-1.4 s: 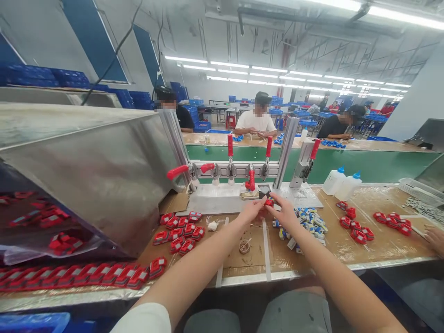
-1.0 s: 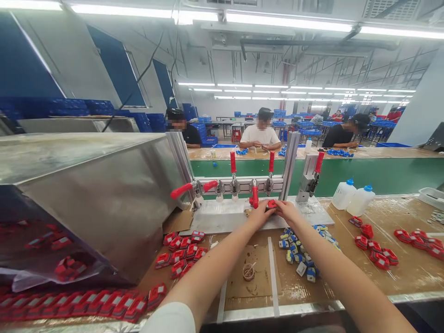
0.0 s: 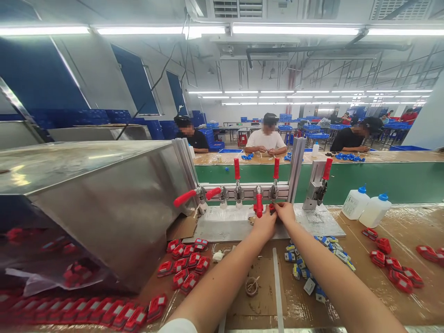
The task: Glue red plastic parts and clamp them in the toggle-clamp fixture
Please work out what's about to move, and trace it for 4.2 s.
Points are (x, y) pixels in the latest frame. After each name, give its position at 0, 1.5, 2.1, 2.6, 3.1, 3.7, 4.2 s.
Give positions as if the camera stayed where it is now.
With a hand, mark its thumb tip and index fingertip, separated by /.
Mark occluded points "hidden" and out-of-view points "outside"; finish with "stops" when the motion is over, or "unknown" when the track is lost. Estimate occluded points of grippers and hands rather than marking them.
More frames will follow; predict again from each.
red toggle clamp handle: (276, 168) (277, 168) (283, 197) (282, 194) (282, 195) (278, 203) (279, 202)
right hand: (273, 205)/(274, 206) (270, 159)/(272, 163) (276, 196)/(278, 200) (279, 203)/(278, 209) (287, 192)/(282, 195) (275, 213)/(269, 207) (274, 203)/(276, 210)

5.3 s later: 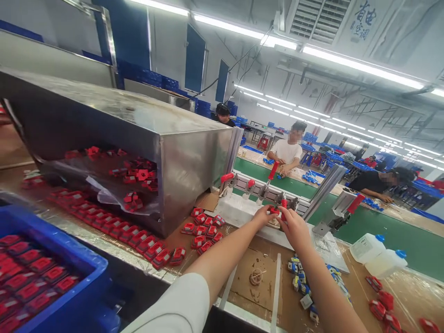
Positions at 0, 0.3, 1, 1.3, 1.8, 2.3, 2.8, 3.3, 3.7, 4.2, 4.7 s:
red plastic toy part: (274, 211) (271, 214) (281, 247) (291, 254) (308, 293) (369, 266) (354, 251) (351, 250) (342, 245) (327, 232) (328, 235)
tape-wrapped support block: (273, 222) (273, 222) (273, 222) (273, 222) (276, 221) (280, 239) (324, 244) (328, 244) (326, 248) stops
left hand: (277, 216)/(275, 208) (277, 216)/(273, 215) (281, 247)/(276, 246) (293, 256)/(284, 250) (274, 233)/(276, 212) (276, 252)/(281, 229) (325, 255)/(320, 235) (329, 257)/(324, 234) (336, 250)/(336, 240) (330, 242)/(326, 235) (329, 242)/(326, 234)
right hand: (280, 218)/(278, 210) (296, 186)/(291, 185) (276, 262)/(279, 239) (289, 268)/(289, 249) (311, 304)/(305, 289) (370, 275)/(368, 268) (350, 252)/(348, 248) (349, 250)/(346, 246) (341, 250)/(342, 243) (349, 248)/(346, 240) unknown

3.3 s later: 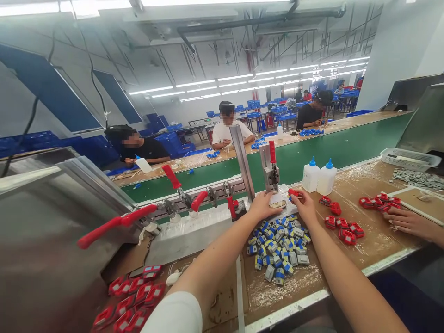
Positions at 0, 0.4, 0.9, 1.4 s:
red plastic toy part: (295, 193) (285, 196) (273, 192) (276, 192)
left hand: (283, 212)/(274, 193) (282, 204)/(281, 193) (279, 198)/(275, 193) (279, 198)/(276, 191)
right hand: (292, 195)/(292, 191) (284, 201)/(286, 193) (287, 196)/(286, 189) unknown

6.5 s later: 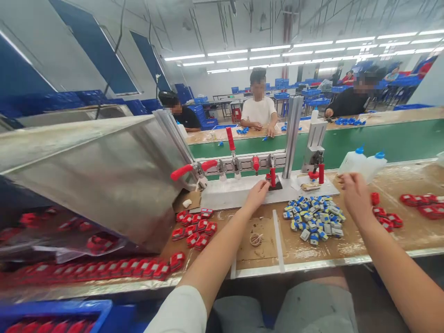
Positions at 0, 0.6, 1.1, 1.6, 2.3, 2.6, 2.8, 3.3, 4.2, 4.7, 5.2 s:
red plastic toy part: (314, 175) (314, 175) (312, 174) (302, 185) (300, 183) (327, 172) hidden hidden hidden hidden hidden
red toggle clamp handle: (273, 177) (273, 177) (273, 177) (273, 177) (273, 177) (273, 177) (273, 177) (275, 177) (276, 162) stops
red push clamp handle: (321, 174) (325, 129) stops
left hand: (268, 184)/(271, 187) (259, 188)/(264, 196) (260, 188)/(264, 198) (260, 188)/(264, 198) (260, 187)/(264, 197) (262, 188)/(266, 199) (265, 190)/(269, 196) (269, 200)/(274, 191) (299, 187)/(300, 185) unknown
right hand: (341, 179)/(338, 180) (337, 136)/(335, 135) (307, 179)/(314, 177) (299, 192)/(303, 187) (317, 183)/(310, 197) (327, 163)/(331, 171) (323, 162)/(327, 166) (274, 169)/(276, 176) (312, 179)/(316, 184) (312, 179)/(313, 180) (314, 180)/(315, 179)

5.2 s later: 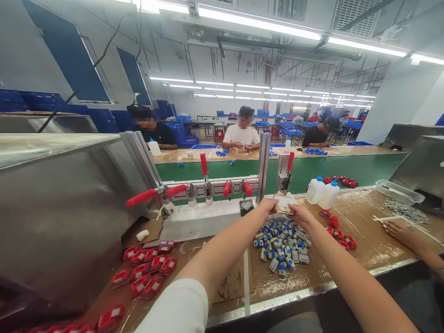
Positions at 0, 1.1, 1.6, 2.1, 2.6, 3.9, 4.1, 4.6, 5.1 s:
left hand: (279, 199)/(280, 201) (280, 195)/(281, 197) (283, 203)/(277, 201) (281, 205)/(272, 199) (167, 266)/(162, 270) (229, 255)/(230, 244) stops
right hand: (286, 205)/(287, 204) (285, 200)/(287, 203) (286, 202)/(288, 200) (287, 201)/(288, 200) (287, 240)/(287, 239) (237, 237)/(244, 247) (234, 236)/(242, 246) (233, 237)/(241, 247) (233, 240)/(244, 249)

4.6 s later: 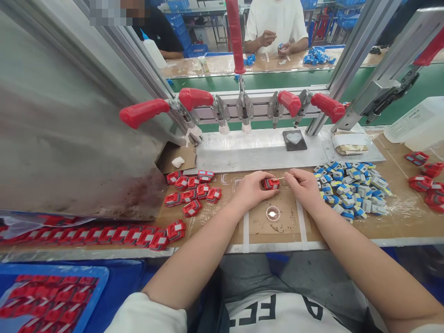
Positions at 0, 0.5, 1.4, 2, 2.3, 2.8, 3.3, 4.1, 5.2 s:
red plastic toy part: (270, 184) (270, 183) (271, 183) (271, 184) (272, 183) (271, 184) (271, 183) (267, 172) (264, 177)
thin glue stick: (280, 179) (283, 183) (278, 211) (279, 180) (279, 182) (282, 184) (282, 185) (277, 211) (277, 211)
left hand: (277, 191)/(275, 181) (276, 191)/(275, 181) (275, 191)/(276, 180) (276, 191)/(277, 181) (276, 190)/(277, 180) (276, 191)/(278, 180) (276, 191)/(277, 180) (276, 181)/(269, 171) (278, 192)/(271, 174)
right hand: (286, 174)/(296, 186) (288, 179)/(304, 191) (280, 202)/(299, 205) (284, 177)/(298, 187) (284, 179)/(298, 189) (287, 179)/(302, 188) (287, 180)/(304, 190) (315, 174)/(311, 175) (281, 178)/(277, 171)

